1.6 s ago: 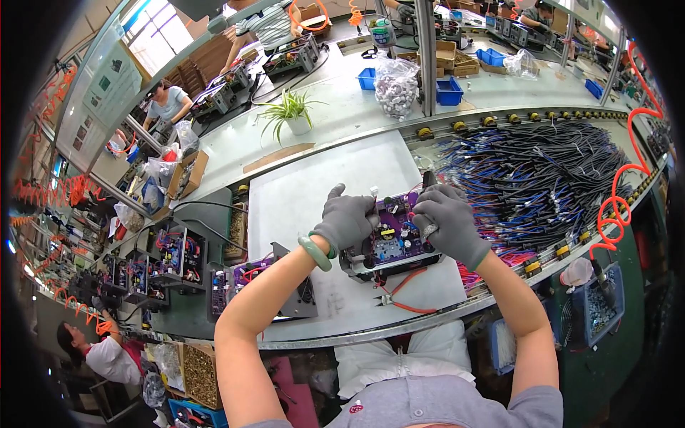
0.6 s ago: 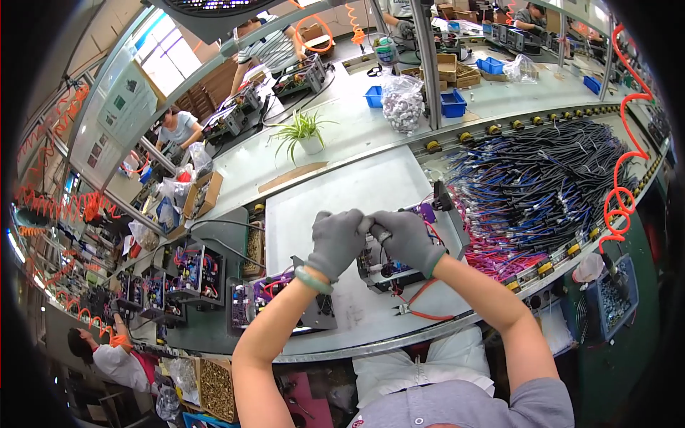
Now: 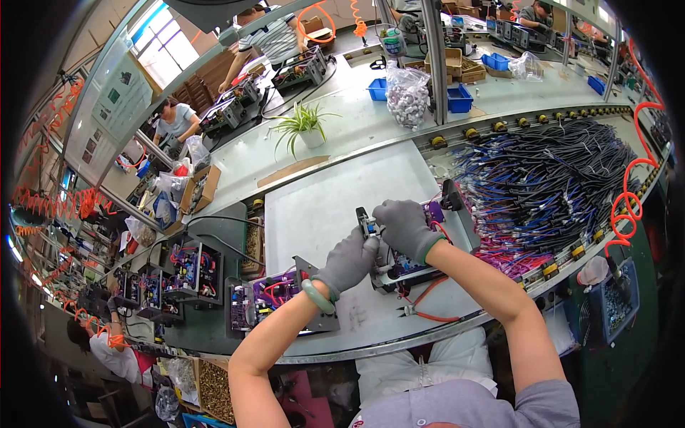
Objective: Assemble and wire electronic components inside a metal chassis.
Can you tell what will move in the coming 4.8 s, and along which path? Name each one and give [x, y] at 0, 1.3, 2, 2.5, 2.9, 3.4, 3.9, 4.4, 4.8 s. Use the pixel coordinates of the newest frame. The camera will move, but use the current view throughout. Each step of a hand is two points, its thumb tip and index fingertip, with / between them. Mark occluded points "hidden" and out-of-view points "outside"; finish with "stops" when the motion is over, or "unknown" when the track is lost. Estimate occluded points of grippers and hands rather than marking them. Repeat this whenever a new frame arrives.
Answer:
red wire with pink terminals: hidden hidden [485, 262] [424, 254] [400, 193] [415, 212] [423, 220] [430, 217] [420, 204]
red wire with pink terminals: hidden hidden [489, 245] [467, 250] [443, 207] [437, 209] [439, 217] [440, 237] [440, 221]
left hand: [373, 238]/[365, 237] [354, 313]/[358, 300] [478, 293]/[476, 271] [442, 275]/[448, 270] [409, 214]/[408, 215] [417, 223]/[419, 220] [423, 233]/[423, 231] [426, 232]/[417, 231] [424, 227]/[420, 224]
right hand: [387, 226]/[381, 222] [477, 272]/[474, 267] [487, 255]/[487, 257] [448, 268]/[447, 257] [438, 217]/[441, 212] [437, 225]/[441, 220] [443, 229]/[442, 223] [454, 234]/[441, 227] [459, 239]/[443, 228]

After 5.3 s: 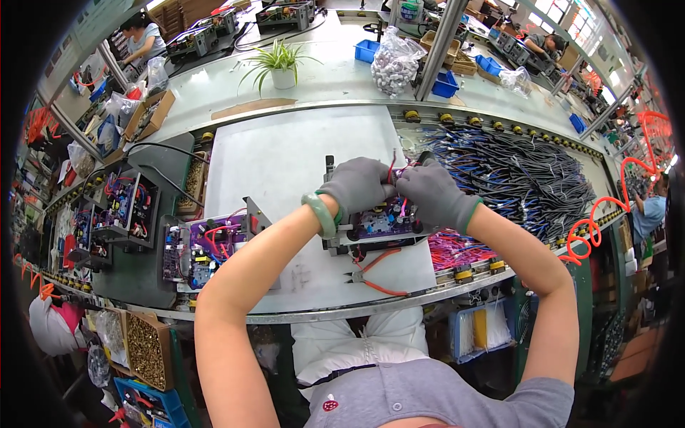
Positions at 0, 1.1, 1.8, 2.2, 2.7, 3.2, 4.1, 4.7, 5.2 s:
red wire with pink terminals: [391, 171] [403, 175] [412, 166] [418, 164] [425, 170] [428, 171] [408, 174] [420, 190] [403, 184]
left hand: [391, 191]/[387, 188] [391, 197]/[387, 193] [428, 180]/[421, 179] [406, 178]/[402, 177] [407, 186]/[405, 183] [410, 182]/[407, 179] [401, 177]/[397, 177] [415, 183]/[411, 175] [397, 172]/[392, 171]
right hand: [415, 202]/[409, 195] [405, 186]/[411, 184] [435, 176]/[430, 161] [430, 172]/[431, 150] [434, 172]/[429, 172] [430, 171]/[428, 168] [421, 177]/[423, 175] stops

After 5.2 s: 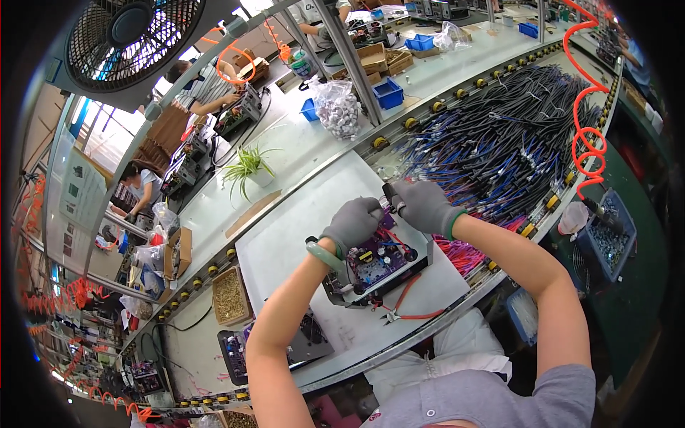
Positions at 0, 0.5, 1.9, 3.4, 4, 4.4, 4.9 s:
metal chassis with purple circuit board: [268, 345] [268, 345] [268, 345] [299, 335] [281, 348] [284, 344] [280, 354]
black power cable with blue lead: hidden hidden [498, 178] [324, 319] [331, 327] [333, 323] [317, 337]
left hand: [378, 212]/[376, 212] [381, 212]/[378, 220] [209, 309]/[205, 303] [255, 341]/[270, 353] [326, 339]/[316, 328] [319, 340]/[314, 335] [269, 325]/[275, 320]
right hand: [400, 203]/[401, 196] [401, 207]/[402, 201] [509, 187]/[504, 182] [335, 323]/[318, 312] [344, 325]/[340, 318] [349, 327]/[338, 317] [295, 319]/[266, 302]

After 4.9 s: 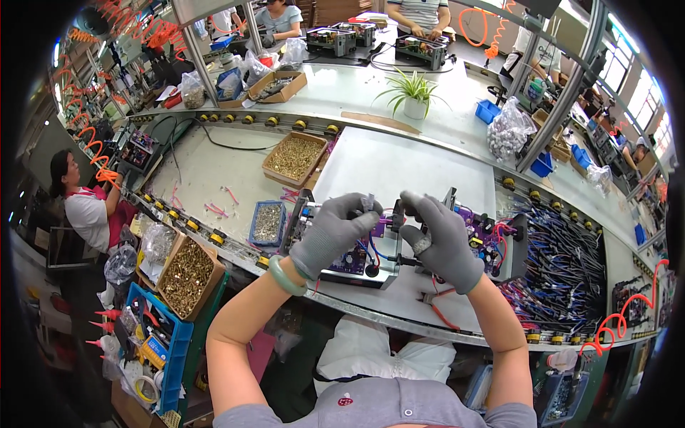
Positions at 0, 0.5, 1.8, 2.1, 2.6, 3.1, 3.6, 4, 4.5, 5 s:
black power cable with blue lead: [405, 260] [407, 260] [395, 263] [394, 256] [396, 257] [407, 259] [392, 259] [481, 288] [496, 285] [496, 285]
left hand: [377, 213]/[380, 214] [386, 215]/[384, 214] [377, 235]/[373, 233] [383, 230]/[380, 228] [381, 228]/[374, 227] [391, 229]/[396, 220] [376, 231]/[370, 228] [383, 230]/[386, 223] [411, 263]/[417, 238] [407, 265]/[408, 250]
right hand: [404, 229]/[404, 194] [402, 216]/[399, 206] [399, 232]/[408, 210] [400, 226]/[408, 207] [401, 223]/[410, 212] [401, 230]/[401, 218] [396, 242]/[406, 210] [399, 244]/[405, 209] [536, 273]/[541, 263] [532, 275]/[534, 271]

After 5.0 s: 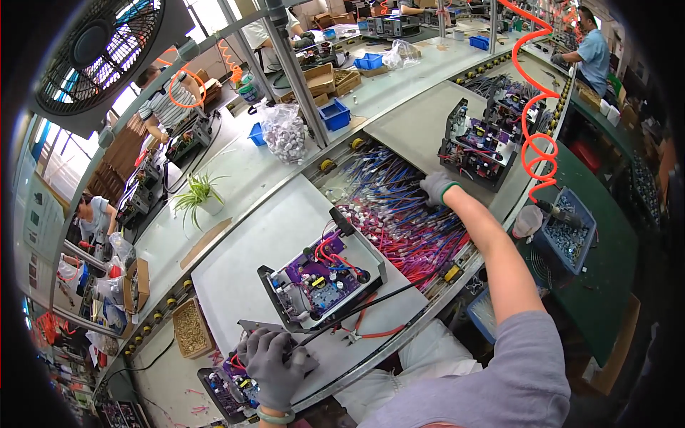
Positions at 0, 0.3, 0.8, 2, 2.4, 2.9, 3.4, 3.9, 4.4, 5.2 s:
black power cable with blue lead: [359, 308] [359, 308] [372, 302] [353, 320] stops
black power cable with blue lead: [428, 199] [447, 205] [441, 243] [381, 236] [381, 243] [380, 239] [375, 249] stops
left hand: [299, 350]/[288, 340] [307, 345]/[295, 334] [301, 355]/[289, 342] [371, 263]/[371, 245] [366, 262]/[366, 264] [318, 271]/[312, 266] [338, 223]/[338, 221] [340, 241]/[334, 241] [342, 244]/[337, 245] [345, 232]/[342, 229]
right hand: [429, 196]/[428, 191] [442, 207]/[445, 200] [329, 390]/[328, 375] [394, 239]/[387, 232] [389, 245]/[388, 240] [391, 246]/[376, 224] [345, 223]/[318, 202] [350, 225]/[347, 213] [357, 224]/[350, 213] [352, 225]/[355, 220]

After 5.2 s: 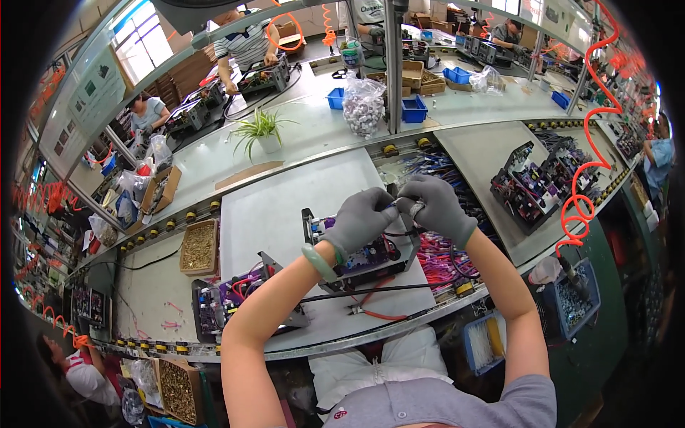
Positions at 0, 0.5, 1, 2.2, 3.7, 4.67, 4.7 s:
metal chassis with purple circuit board: [362, 246] [362, 249] [359, 248] [363, 240] [343, 213] [361, 235] [360, 234]
metal chassis with purple circuit board: [241, 300] [241, 300] [241, 300] [241, 300] [259, 272] [243, 289] [244, 290]
black power cable with blue lead: [412, 232] [409, 236] [409, 239] [439, 186] stops
left hand: [392, 208]/[389, 206] [378, 216]/[375, 216] [379, 221]/[373, 219] [175, 265]/[174, 258] [220, 295]/[225, 304] [232, 303]/[235, 319] [234, 304]/[236, 321]
right hand: [401, 204]/[405, 201] [399, 207]/[397, 193] [400, 209]/[399, 199] [404, 198]/[403, 184] [337, 208]/[334, 190] [347, 209]/[347, 199] [348, 211]/[349, 200]

